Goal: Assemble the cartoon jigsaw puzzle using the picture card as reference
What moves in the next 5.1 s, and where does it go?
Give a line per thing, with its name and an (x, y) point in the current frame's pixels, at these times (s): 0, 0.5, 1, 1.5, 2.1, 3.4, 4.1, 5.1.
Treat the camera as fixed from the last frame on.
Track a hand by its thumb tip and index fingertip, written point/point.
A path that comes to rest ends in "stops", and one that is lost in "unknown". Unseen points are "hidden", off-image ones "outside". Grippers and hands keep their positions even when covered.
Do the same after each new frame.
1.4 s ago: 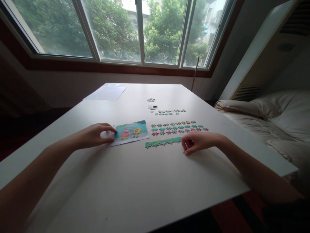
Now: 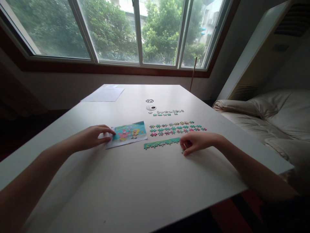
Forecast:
green corner puzzle piece: (171, 111) (171, 111) (171, 111) (171, 111) (170, 112) (156, 161) (148, 164) (147, 164)
left hand: (112, 138)/(114, 135) (112, 137)/(115, 135) (112, 137)/(115, 135) (113, 138)/(115, 135) (113, 138)/(116, 135) (137, 162)/(142, 163) (137, 176)/(146, 166) (131, 180)/(146, 167)
right hand: (186, 157)/(186, 152) (186, 157)/(186, 152) (184, 143)/(184, 143) (175, 114)/(173, 113) (170, 116)/(170, 113) (161, 169)/(158, 164) (160, 189)/(149, 170) (159, 189)/(146, 171)

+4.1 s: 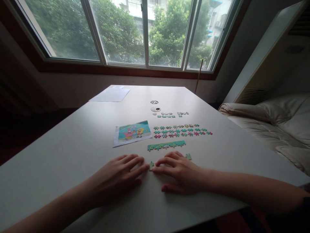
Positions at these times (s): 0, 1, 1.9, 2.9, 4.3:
left hand: (140, 177)/(150, 168) (134, 182)/(149, 169) (131, 182)/(149, 170) (136, 185)/(149, 169) (133, 185)/(149, 170)
right hand: (163, 194)/(152, 172) (162, 193)/(150, 173) (165, 183)/(156, 170) (172, 120)/(169, 116) (186, 118)/(183, 116)

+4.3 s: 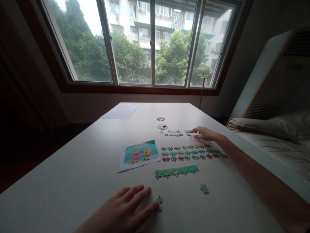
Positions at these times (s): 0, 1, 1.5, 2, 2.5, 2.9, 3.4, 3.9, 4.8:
left hand: (138, 227)/(158, 206) (136, 219)/(158, 203) (137, 218)/(158, 205) (138, 218)/(158, 205) (138, 218)/(158, 204) (139, 220)/(157, 205) (140, 221)/(157, 203) (144, 221)/(158, 202) (143, 216)/(157, 201)
right hand: (195, 137)/(191, 133) (193, 137)/(188, 137) (187, 136)/(181, 134) (186, 135)/(181, 133) (176, 141)/(172, 135) (175, 142)/(172, 138) (173, 140)/(172, 137) (170, 132)/(170, 129) (169, 132)/(169, 130)

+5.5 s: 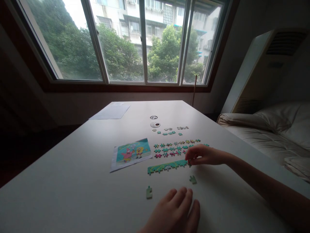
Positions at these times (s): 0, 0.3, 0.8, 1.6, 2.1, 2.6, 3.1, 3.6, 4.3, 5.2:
green edge puzzle piece: (190, 164) (193, 170) (191, 173) stops
teal edge puzzle piece: (173, 133) (173, 133) (173, 133) (173, 133) (173, 133) (174, 133) (174, 133) (171, 129) (154, 186) (153, 186)
left hand: (196, 209)/(197, 204) (209, 217)/(202, 201) (205, 222)/(203, 200) (205, 223)/(203, 200) (168, 204)/(173, 199) (132, 196)/(145, 187) (131, 204)/(147, 195) (132, 208)/(150, 199) (137, 219)/(156, 200) (138, 219)/(157, 201)
right hand: (190, 165)/(186, 162) (194, 170)/(191, 169) (190, 173)/(186, 171) (190, 174)/(186, 173) (184, 143)/(182, 141) (175, 136)/(172, 132) (175, 137)/(174, 133) (171, 131)/(170, 130) (154, 185)/(151, 183) (152, 184)/(152, 183)

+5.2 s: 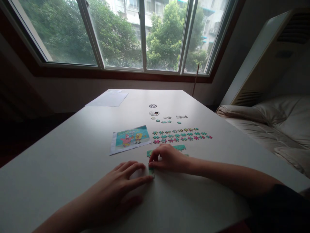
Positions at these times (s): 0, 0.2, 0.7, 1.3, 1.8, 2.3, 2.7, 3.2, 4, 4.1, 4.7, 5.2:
light green corner puzzle piece: (189, 162) (189, 162) (189, 162) (191, 166) (192, 166) (193, 167) stops
green edge puzzle piece: (188, 157) (188, 157) (188, 157) (188, 160) (189, 160) (191, 161) stops
teal edge puzzle piece: (179, 123) (179, 123) (179, 123) (179, 123) (179, 123) (179, 123) (179, 123) (179, 123) (180, 124) (180, 124) (164, 131) (152, 164)
left hand: (137, 194)/(155, 180) (137, 194)/(155, 180) (135, 194)/(153, 177) (139, 201)/(155, 179) (139, 203)/(155, 180) (139, 202)/(155, 183) (140, 203)/(155, 183) (138, 203)/(154, 183) (138, 202)/(155, 183) (138, 201)/(154, 183) (138, 205)/(155, 183) (142, 208)/(158, 186)
right hand: (150, 166)/(150, 165) (150, 162)/(151, 161) (190, 156)/(187, 152) (191, 161)/(190, 158) (193, 166)/(189, 159) (196, 174)/(190, 159) (192, 158)/(190, 152) (181, 124)/(180, 121) (179, 127)/(182, 126) (179, 127)/(182, 126) (165, 134)/(163, 132) (153, 164)/(147, 163)

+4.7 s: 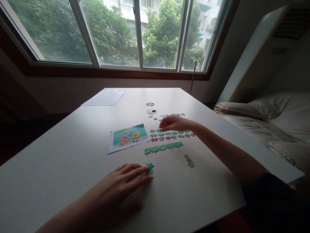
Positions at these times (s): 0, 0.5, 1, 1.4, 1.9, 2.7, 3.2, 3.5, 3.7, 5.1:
teal edge puzzle piece: (161, 129) (150, 161) (149, 162) (150, 163) (150, 163) (153, 160) (186, 145) (191, 147) hidden (192, 147)
left hand: (137, 201)/(153, 179) (141, 203)/(156, 182) (140, 202)/(155, 180) (141, 200)/(155, 181) (141, 202)/(154, 184) (142, 202)/(155, 184) (142, 189)/(152, 179) (143, 190)/(152, 178) (158, 199)/(167, 189) (198, 203)/(199, 183)
right hand: (163, 131)/(160, 130) (151, 161)/(145, 160) (152, 160)/(146, 163) (154, 155)/(150, 153) (168, 159)/(165, 158) (155, 165)/(150, 161) (186, 147)/(187, 146) (192, 150)/(192, 147) (191, 163)/(187, 156) (196, 143)/(195, 142)

